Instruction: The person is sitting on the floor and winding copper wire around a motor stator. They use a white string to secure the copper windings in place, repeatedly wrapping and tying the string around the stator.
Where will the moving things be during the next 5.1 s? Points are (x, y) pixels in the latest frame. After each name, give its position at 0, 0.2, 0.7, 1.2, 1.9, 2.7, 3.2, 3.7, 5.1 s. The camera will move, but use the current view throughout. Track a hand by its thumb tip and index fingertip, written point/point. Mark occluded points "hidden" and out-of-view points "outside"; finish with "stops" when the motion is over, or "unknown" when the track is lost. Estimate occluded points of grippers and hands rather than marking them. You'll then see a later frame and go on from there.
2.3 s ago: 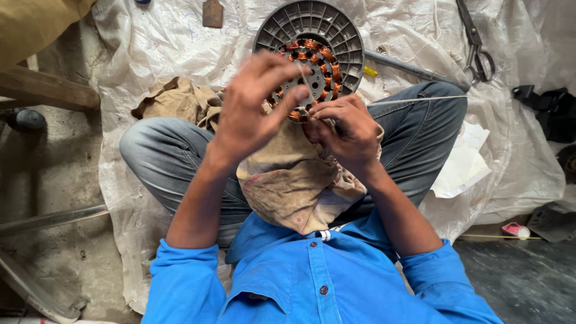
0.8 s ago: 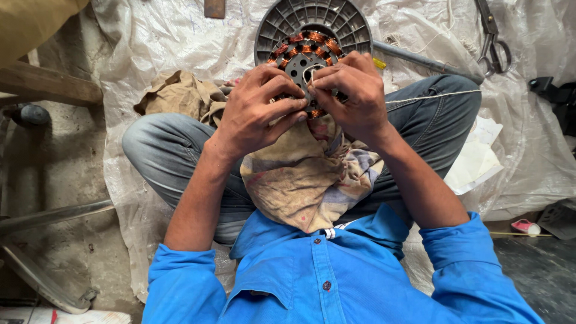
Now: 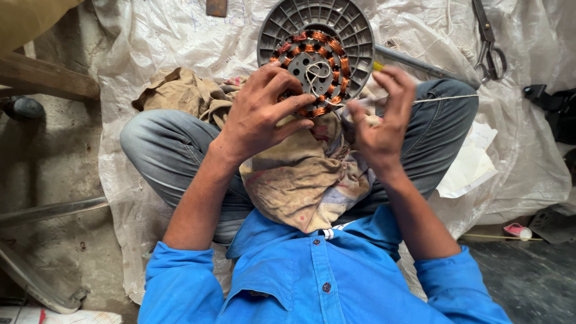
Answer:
white string: (324, 97) (341, 115) (340, 116) (307, 134) (305, 139) (343, 156) (372, 142) (335, 127) (311, 113)
left hand: (310, 124)/(311, 98) (307, 121)/(309, 97) (308, 121)/(308, 98) (303, 128)/(307, 106) (302, 130)/(307, 109) (308, 170)/(310, 161) (288, 158)/(279, 147) (241, 145)/(253, 159) (317, 150)/(319, 129)
right hand: (349, 101)/(375, 78) (377, 125)/(376, 124) (339, 122)/(346, 102) (314, 152)/(307, 143) (305, 160)/(300, 147) (375, 144)/(370, 133) outside (435, 118)/(418, 106) (321, 153)/(318, 140)

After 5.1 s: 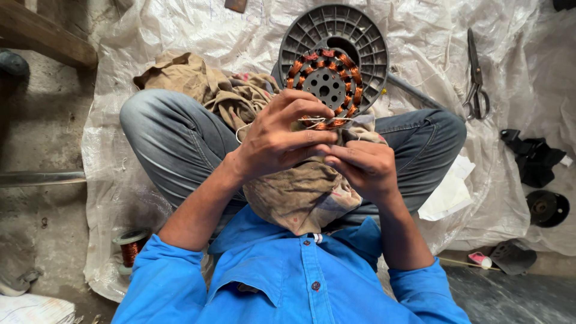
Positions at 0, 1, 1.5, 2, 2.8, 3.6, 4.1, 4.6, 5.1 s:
white string: (324, 120) (271, 131) (302, 194) (301, 192) (305, 194) (300, 165) (277, 150) (360, 126) (378, 117)
left hand: (327, 155)/(333, 135) (354, 185)/(373, 157) (323, 145)/(314, 130) (316, 120)/(316, 109) (326, 136)/(331, 129) (325, 132)/(325, 123) (304, 147)/(320, 138) (296, 123)/(311, 117) (276, 131)/(303, 126)
right hand: (325, 160)/(325, 147) (392, 205)/(396, 191) (358, 107)/(364, 108) (349, 90)/(355, 93) (328, 97)/(333, 91) (333, 142)/(338, 125) (356, 133)/(363, 132) (518, 128)/(553, 120) (469, 129)/(457, 132)

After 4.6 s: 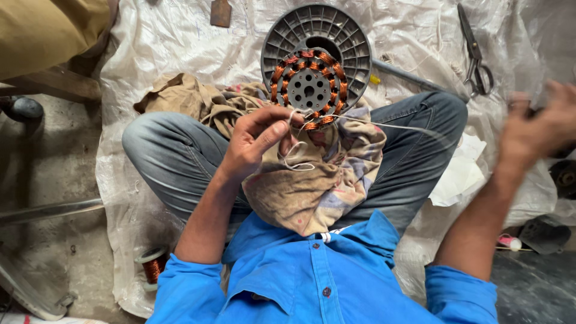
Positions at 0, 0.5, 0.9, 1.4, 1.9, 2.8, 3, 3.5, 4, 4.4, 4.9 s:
white string: (351, 120) (365, 109) (347, 112) (311, 102) (306, 100) (303, 92) (320, 108) (374, 113) (323, 142) (304, 155) (301, 154)
left hand: (281, 126)/(296, 118) (260, 137)/(288, 128) (283, 125)/(304, 122) (281, 74)/(282, 62) (305, 133)/(300, 116) (310, 135)/(308, 112) (312, 135)/(311, 109) (310, 135)/(310, 112) (310, 134)/(310, 110) (305, 135)/(308, 113) (301, 135)/(305, 114)
right hand: (519, 99)/(555, 86) (465, 107)/(454, 112) (389, 116)/(394, 109) (322, 131)/(323, 125) (314, 137)/(313, 132) (313, 95)/(319, 83) (347, 107)/(364, 92) (452, 102)/(484, 87) (328, 159)/(328, 152) (305, 181)/(306, 174) (301, 183)/(302, 175)

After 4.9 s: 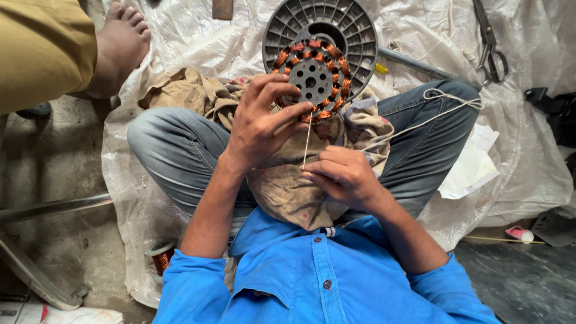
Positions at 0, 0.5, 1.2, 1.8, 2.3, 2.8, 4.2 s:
white string: (306, 148) (362, 152) (374, 141) (328, 116) (331, 109) (317, 120) (306, 176)
left hand: (306, 129)/(310, 107) (334, 174)/(325, 169) (343, 178)/(338, 145) (137, 138)/(154, 140) (331, 162)/(331, 138) (320, 162)/(319, 148) (319, 123)/(308, 113)
right hand: (307, 177)/(308, 170) (392, 136)/(385, 127) (347, 204)/(339, 140) outside/(573, 85) (334, 158)/(333, 148) (349, 135)/(356, 125) (348, 114)/(354, 110)

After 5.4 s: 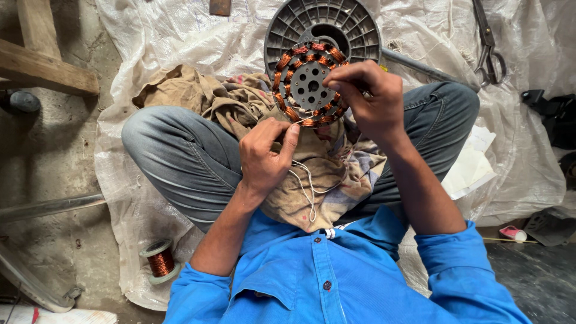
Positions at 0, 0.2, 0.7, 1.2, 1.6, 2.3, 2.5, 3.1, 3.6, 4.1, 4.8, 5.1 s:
white string: (306, 178) (306, 178) (309, 186) (321, 140) (313, 153) (335, 122) (381, 105) (375, 109) (322, 104) (303, 86) (306, 86) (320, 109)
left hand: (296, 127)/(293, 130) (293, 126)/(289, 128) (316, 135)/(316, 118) (331, 164)/(332, 153) (332, 187)/(338, 188) (304, 156)/(315, 155) (289, 158)/(298, 153) (294, 121)/(305, 116) (308, 129)/(308, 110) (307, 127)/(301, 111) (311, 131)/(312, 111) (312, 131)/(313, 107)
right hand: (333, 82)/(336, 78) (322, 83)/(325, 78) (315, 96)/(316, 88) (301, 230)/(296, 212) (339, 166)/(336, 158) (366, 142)/(365, 137) outside/(563, 76) (318, 136)/(308, 126) (319, 135)/(323, 130) (304, 99)/(312, 93) (310, 89)/(317, 85) (366, 109)/(380, 86)

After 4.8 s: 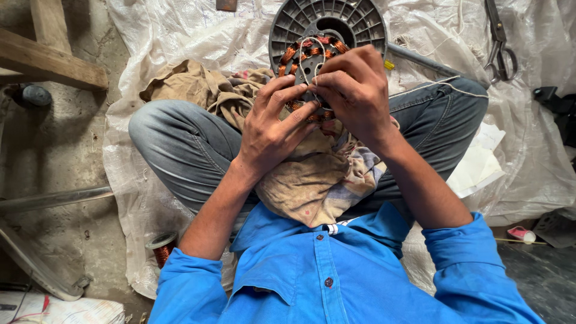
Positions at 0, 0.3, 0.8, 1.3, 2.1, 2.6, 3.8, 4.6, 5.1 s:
white string: (308, 81) (322, 104) (373, 101) (314, 144) (307, 150) (305, 148) (403, 135) (391, 136) (408, 147)
left hand: (313, 126)/(314, 106) (314, 126)/(315, 102) (312, 127)/(312, 103) (312, 126)/(314, 102) (311, 122)/(311, 110) (308, 123)/(310, 111) (333, 164)/(333, 154) (361, 187)/(359, 178) (320, 191)/(319, 186)
right hand: (312, 84)/(319, 80) (368, 104)/(383, 82) (439, 90)/(478, 64) (316, 172)/(303, 155) (314, 176)/(296, 162) (307, 175)/(293, 163) (494, 94)/(498, 72) (352, 198)/(359, 140) (468, 136)/(482, 97)

